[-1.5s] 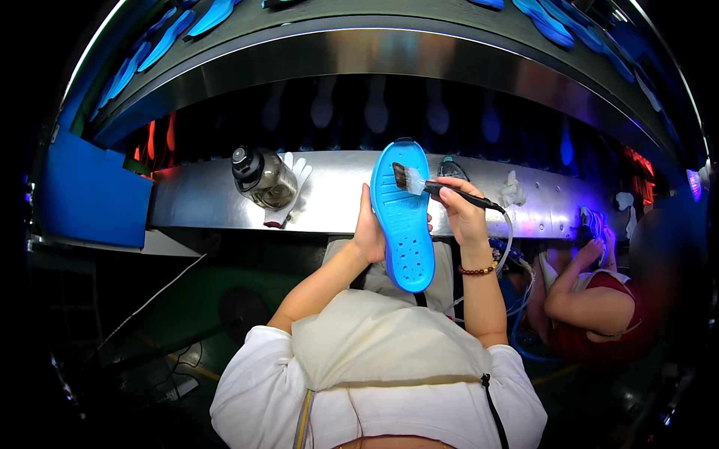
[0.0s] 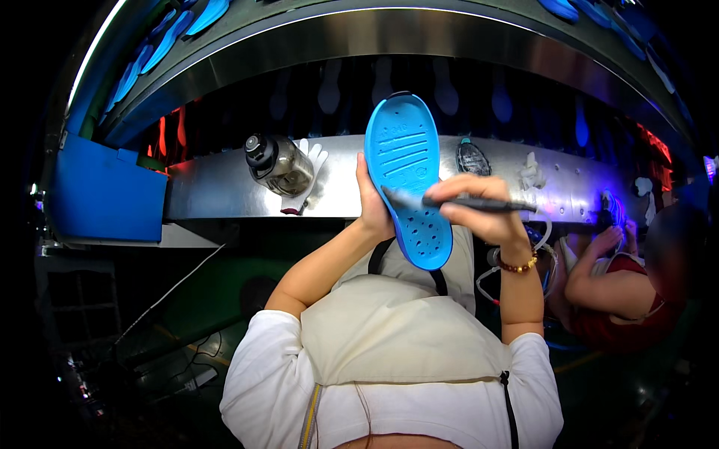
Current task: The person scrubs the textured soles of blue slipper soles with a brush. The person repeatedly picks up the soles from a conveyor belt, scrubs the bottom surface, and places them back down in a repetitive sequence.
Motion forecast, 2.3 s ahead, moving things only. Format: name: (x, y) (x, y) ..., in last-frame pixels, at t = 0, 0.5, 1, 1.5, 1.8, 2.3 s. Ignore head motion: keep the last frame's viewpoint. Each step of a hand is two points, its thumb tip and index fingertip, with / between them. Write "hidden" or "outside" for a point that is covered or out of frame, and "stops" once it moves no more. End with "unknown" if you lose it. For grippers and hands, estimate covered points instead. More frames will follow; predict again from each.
blue slipper sole: (407, 180) (366, 154) (370, 152) (445, 177) (445, 214) (419, 218)
black-handled brush with hose: (458, 203) (459, 212) (463, 238) (466, 253) (478, 258) (491, 248)
left hand: (349, 155)/(419, 151) (306, 147)/(386, 127) (305, 137)/(390, 122) (396, 180)/(428, 175) (408, 193)/(428, 205) (389, 183)/(409, 202)
right hand: (446, 211)/(437, 196) (448, 235)/(442, 219) (453, 246)/(446, 230) (448, 264)/(437, 249) (461, 273)/(448, 264) (480, 258)/(468, 245)

